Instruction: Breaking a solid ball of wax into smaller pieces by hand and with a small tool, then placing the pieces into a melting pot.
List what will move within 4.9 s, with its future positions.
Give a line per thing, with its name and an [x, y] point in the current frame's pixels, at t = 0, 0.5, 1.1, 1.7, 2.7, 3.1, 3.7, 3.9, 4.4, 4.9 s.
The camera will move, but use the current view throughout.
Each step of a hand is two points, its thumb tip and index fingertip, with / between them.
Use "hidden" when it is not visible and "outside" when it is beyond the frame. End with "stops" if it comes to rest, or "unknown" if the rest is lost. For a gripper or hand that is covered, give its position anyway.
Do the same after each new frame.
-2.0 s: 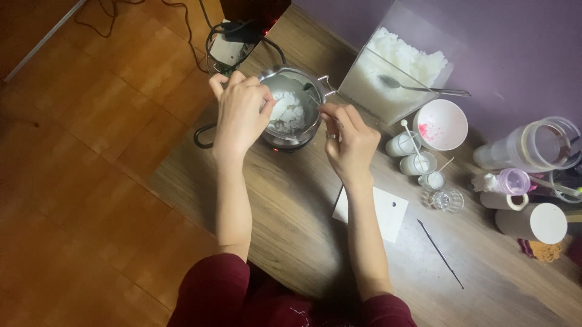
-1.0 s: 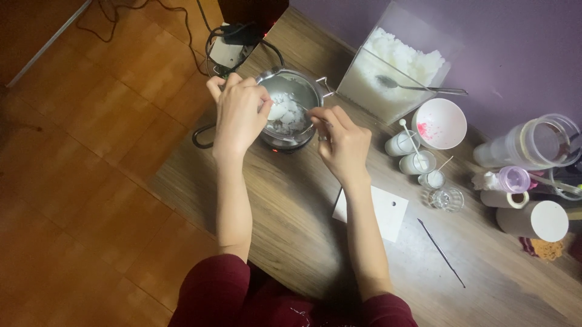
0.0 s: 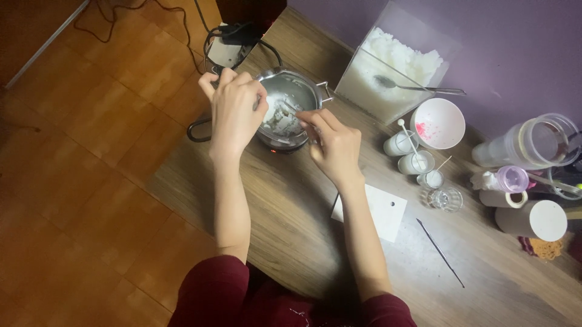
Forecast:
small thin metal tool: [293, 109] [292, 109] [306, 125] [312, 123] [294, 120] [294, 123] [310, 121] [311, 128] [309, 124] [312, 121]
left hand: [260, 100]/[264, 104] [260, 92]/[263, 94] [260, 91]/[263, 95] [264, 92]/[264, 96] [267, 88]/[267, 91] [263, 85]/[265, 93] [266, 100]/[265, 105] [267, 100]/[267, 104] [272, 103]/[269, 104] [269, 104]/[266, 106]
right hand: [304, 122]/[297, 119] [304, 119]/[297, 118] [313, 122]/[310, 125] [316, 123]/[311, 127] [298, 126]/[291, 127] [302, 126]/[294, 127] [316, 120]/[309, 124] [314, 125]/[310, 130] [314, 121]/[309, 127] [319, 120]/[312, 126]

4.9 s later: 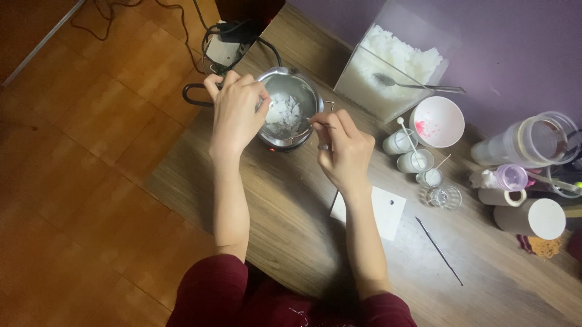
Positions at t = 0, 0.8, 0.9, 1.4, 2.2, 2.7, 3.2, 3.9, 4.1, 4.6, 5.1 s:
small thin metal tool: [311, 121] [320, 120] [318, 118] [314, 121] [309, 116] [311, 119] [302, 125] [297, 125] [297, 126] stops
right hand: [318, 120]/[312, 125] [327, 118]/[322, 125] [325, 117]/[320, 123] [319, 119]/[313, 124] [312, 119]/[308, 123] [316, 120]/[310, 125] [305, 127]/[300, 130] [302, 128]/[296, 133] [303, 130]/[297, 136] [298, 131]/[294, 137] [299, 130]/[292, 136]

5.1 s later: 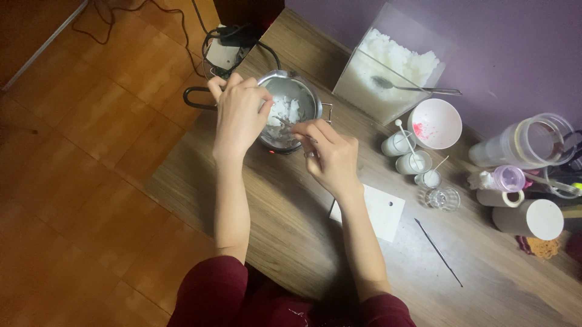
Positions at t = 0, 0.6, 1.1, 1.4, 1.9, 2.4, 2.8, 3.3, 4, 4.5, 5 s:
left hand: [271, 103]/[270, 105] [283, 87]/[278, 97] [274, 92]/[280, 77] [276, 98]/[276, 93] [278, 103]/[277, 99] [273, 86]/[279, 87] [275, 81]/[277, 74] [278, 83]/[279, 78] [277, 87]/[277, 81] [279, 91]/[277, 84] [283, 92]/[279, 87]

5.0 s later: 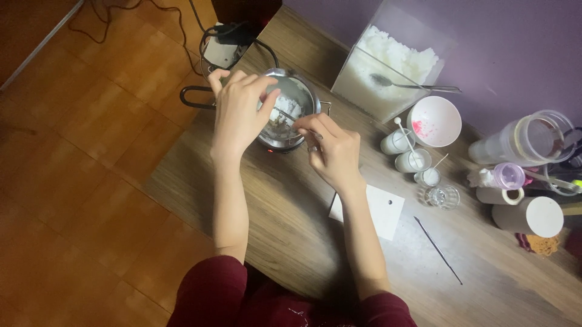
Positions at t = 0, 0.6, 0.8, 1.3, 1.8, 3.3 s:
left hand: [281, 91]/[277, 86] [255, 88]/[262, 78] [246, 85]/[252, 75] [246, 91]/[249, 87] [248, 94]/[247, 96] [241, 91]/[242, 101]
right hand: [302, 125]/[294, 130] [309, 120]/[302, 124] [311, 122]/[305, 126] [313, 121]/[306, 124] [305, 123]/[299, 126] [311, 124]/[305, 125]

